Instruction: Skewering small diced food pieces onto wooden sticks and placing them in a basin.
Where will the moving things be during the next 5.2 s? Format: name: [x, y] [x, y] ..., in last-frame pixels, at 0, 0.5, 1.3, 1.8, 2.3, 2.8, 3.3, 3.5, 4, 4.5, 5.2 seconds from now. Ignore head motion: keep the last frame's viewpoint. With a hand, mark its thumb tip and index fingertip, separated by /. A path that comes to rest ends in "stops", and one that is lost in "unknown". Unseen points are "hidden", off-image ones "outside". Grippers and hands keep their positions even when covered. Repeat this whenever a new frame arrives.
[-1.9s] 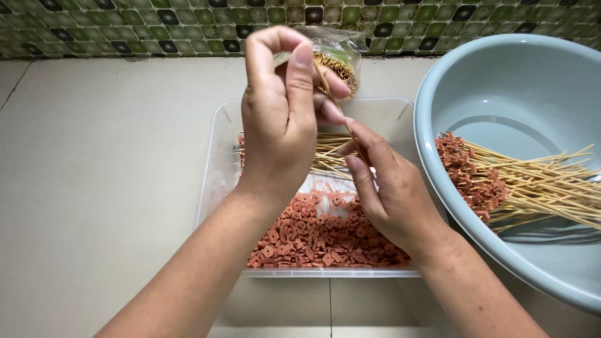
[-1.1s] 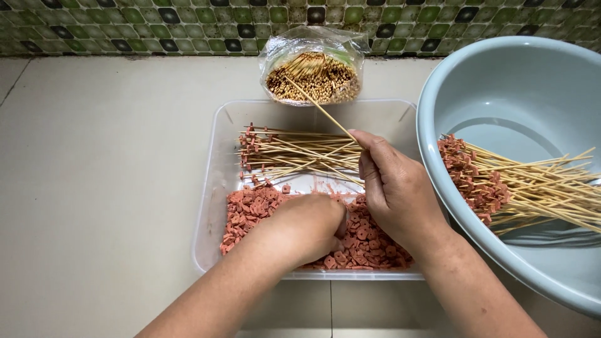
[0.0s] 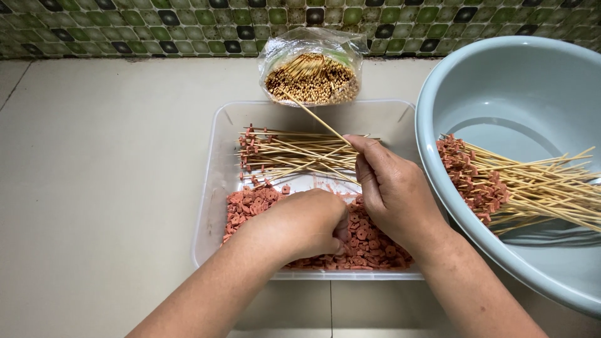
wooden skewer: [335, 133] [334, 133] [334, 136] [328, 148] [325, 153] [327, 153] stops
small reddish food slice: hidden hidden hidden [279, 119] [278, 121] [284, 124] [292, 122] [290, 124] [290, 122] [292, 121] hidden
left hand: [334, 247]/[340, 245] [334, 239]/[339, 245] [344, 183]/[348, 185] [283, 123]/[278, 106] [277, 121]/[270, 109] [286, 125]/[285, 118] [292, 124]/[293, 117] [289, 122]/[292, 118] [284, 124]/[290, 111] [285, 126]/[292, 110] [290, 134]/[295, 117]
right hand: [360, 161]/[348, 138] [359, 161]/[346, 139] [356, 162]/[347, 140] [359, 177]/[332, 147] [357, 179]/[329, 151] [357, 179]/[331, 151] [360, 178]/[333, 149] [360, 179]/[332, 149] [355, 172]/[345, 165] [356, 173]/[350, 174] [356, 174]/[348, 168]

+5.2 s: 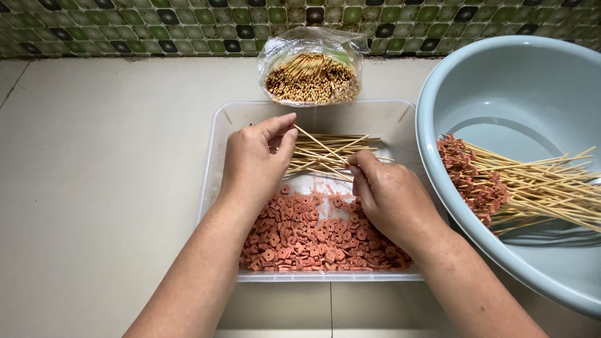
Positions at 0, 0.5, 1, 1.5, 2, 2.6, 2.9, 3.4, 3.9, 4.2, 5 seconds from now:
wooden skewer: hidden hidden hidden hidden hidden hidden hidden hidden [343, 109] [327, 120] [323, 137]
left hand: [290, 133]/[294, 116] [287, 131]/[296, 115] [288, 131]/[291, 116] [294, 149]/[302, 151] [264, 124]/[267, 135] [304, 99]/[295, 96] [278, 85]/[286, 85] [325, 41]/[311, 45] [303, 44]/[306, 41] [331, 124]/[332, 108] [359, 265]/[340, 234]
right hand: [356, 173]/[348, 168] [354, 173]/[349, 168] [356, 172]/[350, 168] [354, 172]/[348, 172] [353, 175]/[342, 149] [349, 174]/[340, 154] [351, 177]/[340, 153] [352, 176]/[339, 153] [347, 168]/[352, 121] [358, 163]/[348, 130] [355, 168]/[342, 142]

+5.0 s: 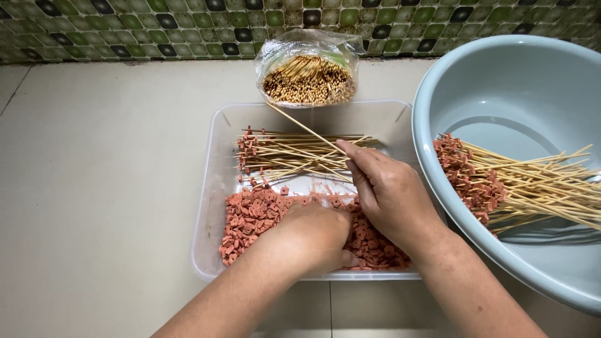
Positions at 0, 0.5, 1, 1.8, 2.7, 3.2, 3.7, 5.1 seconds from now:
wooden skewer: [319, 137] [321, 138] [320, 138] [317, 146] [319, 153] [322, 152] [322, 151] hidden
small reddish food slice: hidden hidden hidden [268, 117] [276, 126] [283, 123] [282, 121] hidden
left hand: [357, 263]/[338, 233] [340, 248]/[343, 253] [348, 247]/[352, 242] [270, 122]/[269, 111] [276, 126]/[276, 120] [288, 128]/[286, 121] [282, 125]/[284, 115] [268, 136]/[268, 134]
right hand: [351, 167]/[338, 141] [351, 166]/[339, 144] [351, 166]/[340, 145] [355, 180]/[324, 147] [354, 181]/[323, 152] [356, 180]/[323, 148] [354, 178]/[332, 152] [353, 188]/[338, 174]

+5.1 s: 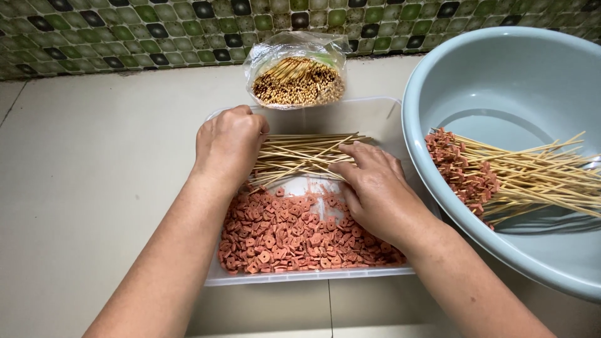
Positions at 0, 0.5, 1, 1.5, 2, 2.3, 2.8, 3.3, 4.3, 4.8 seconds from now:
wooden skewer: hidden hidden hidden hidden [277, 44] [266, 77] [315, 117] [307, 135] [306, 142] [306, 143]
left hand: [259, 140]/[260, 137] [289, 102]/[286, 98] [292, 84]/[284, 84] [282, 88]/[283, 93] [258, 15]/[250, 14] outside/[169, 7] [309, 142]/[314, 142] [348, 266]/[331, 230] [321, 243]/[335, 242] [333, 245]/[338, 221]
right hand: [346, 187]/[330, 174] [341, 190]/[331, 176] [345, 193]/[329, 175] [345, 193]/[329, 176] [340, 188]/[327, 171] [331, 161]/[337, 114] [347, 156]/[336, 133] [339, 160]/[332, 146] [336, 164]/[332, 160] [338, 160]/[330, 164]

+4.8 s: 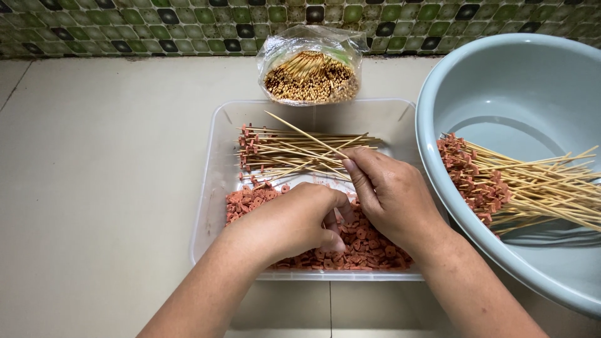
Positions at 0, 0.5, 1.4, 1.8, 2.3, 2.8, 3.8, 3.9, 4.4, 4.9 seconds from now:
wooden skewer: [318, 141] [321, 138] [323, 151] [324, 152] [328, 151] [325, 150] [319, 147] [319, 148] [318, 150] [319, 155]
left hand: [339, 246]/[345, 222] [335, 202]/[337, 194] [274, 126]/[267, 109] [278, 127]/[275, 108] [282, 130]/[284, 118] [273, 117]/[279, 116] [269, 111]/[276, 118] [267, 112]/[279, 122] [257, 115]/[267, 121] [307, 122]/[308, 127]
right hand: [350, 160]/[341, 164] [352, 160]/[335, 141] [356, 172]/[328, 145] [357, 174]/[328, 146] [360, 174]/[332, 148] [359, 173]/[330, 146] [357, 172]/[325, 136] [357, 173]/[325, 138] [356, 168]/[339, 162] [354, 171]/[339, 166]

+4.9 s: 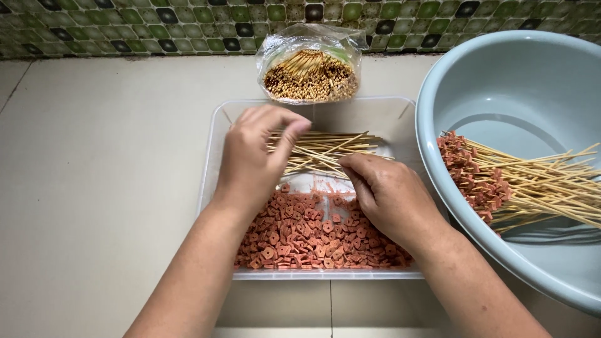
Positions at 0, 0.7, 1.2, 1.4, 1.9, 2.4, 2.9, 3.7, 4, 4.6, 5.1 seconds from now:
wooden skewer: [317, 155] [313, 126] hidden hidden hidden hidden hidden hidden hidden hidden hidden
wooden skewer: hidden hidden hidden hidden hidden hidden [337, 100] [321, 116] [320, 117] [321, 121] [322, 122]
left hand: [305, 121]/[306, 127] [281, 124]/[285, 134] [302, 92]/[295, 77] [293, 84]/[287, 79] [283, 65]/[284, 71] [315, 30]/[308, 21] [286, 37]/[291, 41] [334, 249]/[329, 225] [306, 233]/[326, 238] [323, 237]/[343, 227] [328, 175]/[336, 173]
right hand: [353, 170]/[337, 165] [351, 167]/[341, 141] [346, 168]/[339, 143] [346, 169]/[337, 143] [347, 171]/[335, 146] [344, 170]/[336, 139] [346, 164]/[350, 114] [354, 157]/[343, 129] [354, 158]/[344, 132] [353, 159]/[343, 133] [352, 162]/[342, 123]

